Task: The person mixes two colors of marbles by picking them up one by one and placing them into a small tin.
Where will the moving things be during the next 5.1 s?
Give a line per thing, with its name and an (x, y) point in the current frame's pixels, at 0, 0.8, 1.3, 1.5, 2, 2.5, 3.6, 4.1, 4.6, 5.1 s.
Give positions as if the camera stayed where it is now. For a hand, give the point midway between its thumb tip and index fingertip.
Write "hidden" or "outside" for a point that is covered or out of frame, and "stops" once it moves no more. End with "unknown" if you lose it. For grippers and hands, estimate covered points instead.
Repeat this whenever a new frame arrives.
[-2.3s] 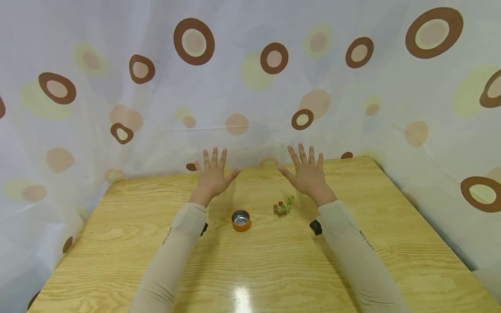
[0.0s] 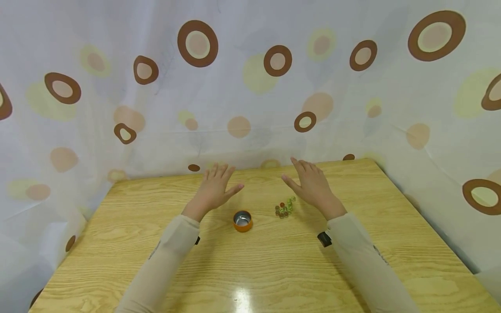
left hand: (245, 175) (245, 185) (247, 194) (246, 199) (248, 212) (248, 217) stops
right hand: (291, 168) (289, 173) (291, 178) (290, 179) (289, 182) (290, 186) (293, 193) (297, 193) stops

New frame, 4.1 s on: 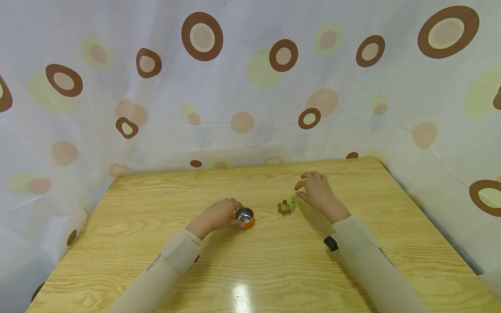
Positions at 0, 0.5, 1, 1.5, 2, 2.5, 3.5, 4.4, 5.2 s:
green glass marble: (296, 197) (296, 197) (296, 195) (296, 195) (297, 195) (291, 192) (263, 199) (248, 211) (244, 218)
right hand: (300, 191) (300, 192) (299, 194) (300, 195) (301, 194) (295, 192) (269, 199) (255, 210) (256, 209)

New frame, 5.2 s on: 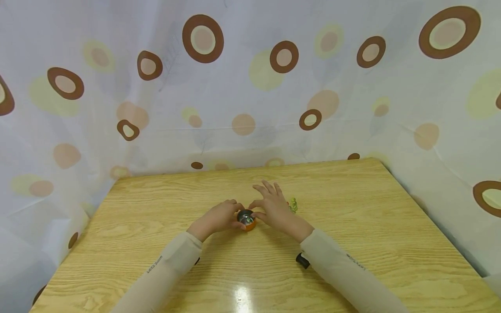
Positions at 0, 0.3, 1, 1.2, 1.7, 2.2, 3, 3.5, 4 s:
right hand: (257, 211) (261, 208) (286, 193) (293, 193) (296, 196) (298, 197) (298, 198) (299, 197) (296, 193)

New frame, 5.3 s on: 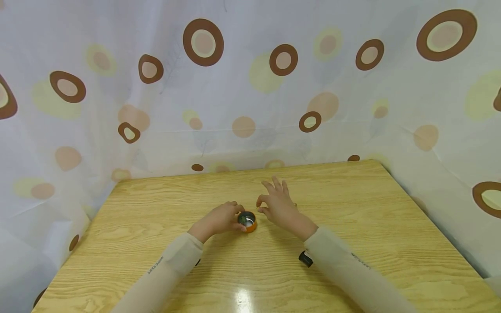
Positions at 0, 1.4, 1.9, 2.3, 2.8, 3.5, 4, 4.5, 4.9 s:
green glass marble: (258, 209) (250, 217) hidden hidden hidden hidden hidden hidden hidden
right hand: (264, 207) (259, 212) (269, 207) (280, 203) (293, 199) (299, 201) stops

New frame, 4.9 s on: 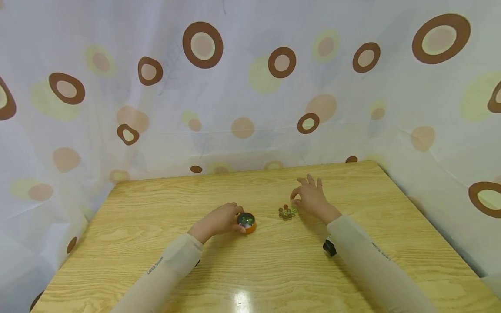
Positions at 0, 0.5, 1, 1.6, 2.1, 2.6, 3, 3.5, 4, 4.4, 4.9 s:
green glass marble: (292, 200) (282, 201) (268, 203) (258, 207) (251, 214) (248, 217) (248, 222) hidden hidden hidden hidden
right hand: (296, 200) (287, 202) (274, 203) (264, 206) (256, 213) (254, 217) (255, 215) (265, 206) unknown

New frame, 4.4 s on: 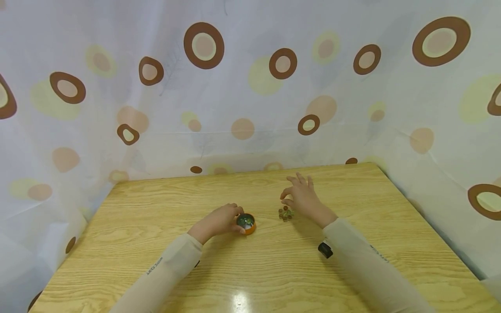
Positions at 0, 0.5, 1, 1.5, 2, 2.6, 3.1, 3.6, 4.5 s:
green glass marble: (294, 211) (294, 211) (294, 210) (294, 210) (294, 209) (291, 203) (275, 202) (259, 209) (250, 217)
right hand: (287, 200) (297, 206) (297, 207) (296, 208) (296, 208) (294, 202) (280, 201) (264, 208) (256, 214)

